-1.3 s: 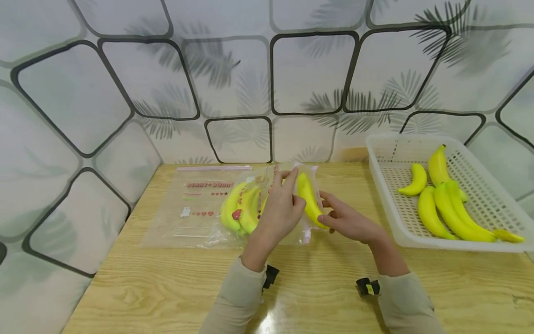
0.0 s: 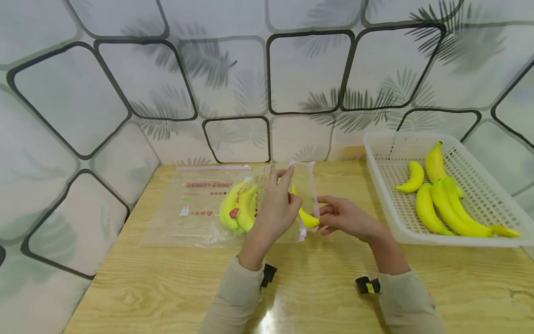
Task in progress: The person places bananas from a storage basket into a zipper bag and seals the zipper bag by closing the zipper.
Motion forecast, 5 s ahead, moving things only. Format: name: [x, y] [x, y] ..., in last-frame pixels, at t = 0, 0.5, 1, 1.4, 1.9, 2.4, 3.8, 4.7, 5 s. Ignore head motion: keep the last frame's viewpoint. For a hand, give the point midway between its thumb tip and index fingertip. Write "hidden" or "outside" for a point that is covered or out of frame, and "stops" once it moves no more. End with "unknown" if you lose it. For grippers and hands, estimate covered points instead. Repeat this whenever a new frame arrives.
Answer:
yellow banana: [303, 215] [303, 222] [283, 186] [281, 150] [282, 177] [289, 194] [301, 216] [304, 207] [316, 218]
clear zipper bag with bananas: [259, 204] [258, 203] [270, 198] [268, 186] [290, 195] [299, 192] [310, 194] [311, 193] [316, 199]
left hand: [293, 181] [294, 180] [273, 160] [244, 129] [262, 151] [271, 126] [280, 141] [253, 162] [252, 170]
right hand: [315, 208] [308, 207] [299, 183] [291, 134] [310, 144] [318, 149] [358, 199] [375, 164] [385, 164]

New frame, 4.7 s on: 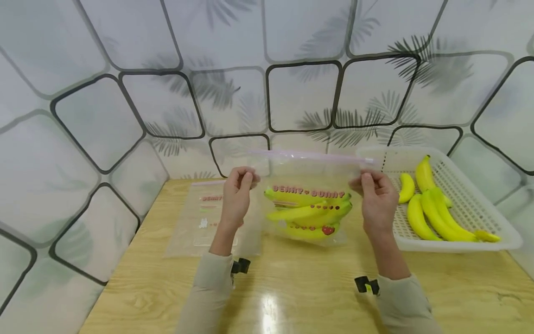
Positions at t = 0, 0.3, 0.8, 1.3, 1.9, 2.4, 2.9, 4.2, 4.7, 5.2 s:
yellow banana: [300, 212] [312, 222] [307, 230] [298, 234] hidden hidden hidden hidden hidden hidden
clear zipper bag with bananas: [306, 199] [310, 204] [310, 206] [301, 212] [312, 212] [295, 213] [291, 212] [286, 208] [288, 209] [300, 211]
left hand: [254, 172] [254, 179] [250, 175] [242, 178] [309, 196] [346, 190] [346, 193] [332, 189] [330, 188] [323, 184]
right hand: [362, 172] [370, 172] [377, 174] [363, 177] [364, 180] [356, 186] [351, 192] [343, 189] [344, 191] [357, 183]

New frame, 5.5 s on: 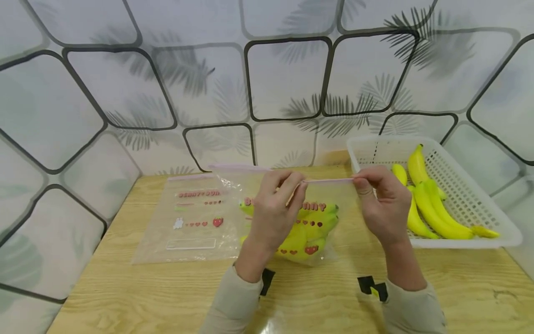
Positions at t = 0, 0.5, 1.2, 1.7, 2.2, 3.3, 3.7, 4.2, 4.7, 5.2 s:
clear zipper bag with bananas: [287, 216] [289, 216] [289, 216] [288, 218] [288, 217] [284, 212] [282, 212] [281, 210] [301, 181] [297, 186]
left hand: [306, 182] [297, 180] [285, 179] [268, 177] [251, 174] [226, 168] [227, 169] [218, 161] [261, 201] [271, 200]
right hand: [355, 179] [357, 177] [359, 175] [361, 175] [363, 174] [332, 203] [310, 209] [308, 207] [329, 182] [311, 194]

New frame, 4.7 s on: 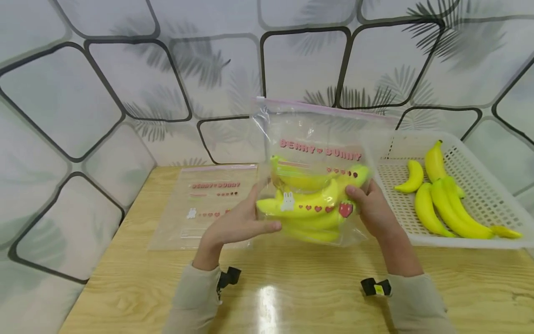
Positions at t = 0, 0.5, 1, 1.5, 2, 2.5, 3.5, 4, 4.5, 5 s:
clear zipper bag with bananas: [315, 176] [310, 181] [307, 189] [310, 199] [308, 197] [310, 198] [300, 207] [302, 199] stops
left hand: [275, 195] [284, 194] [285, 195] [282, 193] [277, 189] [275, 183] [282, 210] unknown
right hand: [343, 178] [324, 190] [326, 197] [331, 193] [332, 182] [333, 180] [313, 208] [315, 196] [316, 199] [320, 200]

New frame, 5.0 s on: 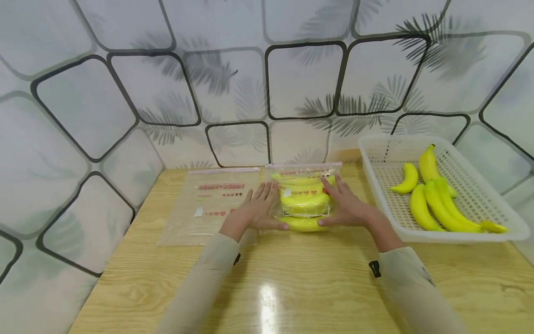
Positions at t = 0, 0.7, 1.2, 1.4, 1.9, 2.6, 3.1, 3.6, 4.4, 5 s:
empty clear zipper bag: [214, 206] [214, 206] [214, 206] [214, 206] [214, 206] [212, 206] [211, 210] [201, 217] [206, 214] [201, 215]
left hand: [282, 203] [270, 199] [277, 199] [273, 197] [259, 192] [246, 204] [218, 231] [210, 235] [199, 230] [240, 220]
right hand: [320, 198] [329, 191] [319, 200] [322, 199] [347, 193] [388, 183] [361, 185] [308, 196] [246, 217] [256, 221]

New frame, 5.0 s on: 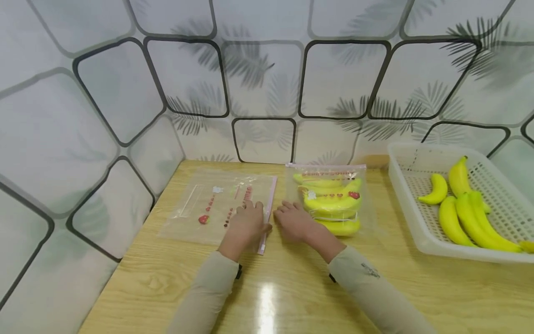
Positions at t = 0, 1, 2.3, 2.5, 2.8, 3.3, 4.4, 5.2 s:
empty clear zipper bag: [222, 210] [224, 199] [246, 210] [249, 209] [258, 205] [241, 200] [270, 206] [271, 198]
left hand: [263, 217] [257, 211] [273, 194] [270, 192] [266, 187] [261, 178] [264, 184] [263, 178]
right hand: [278, 220] [274, 194] [290, 207] [293, 208] [298, 207] [293, 216] [309, 200] [309, 200]

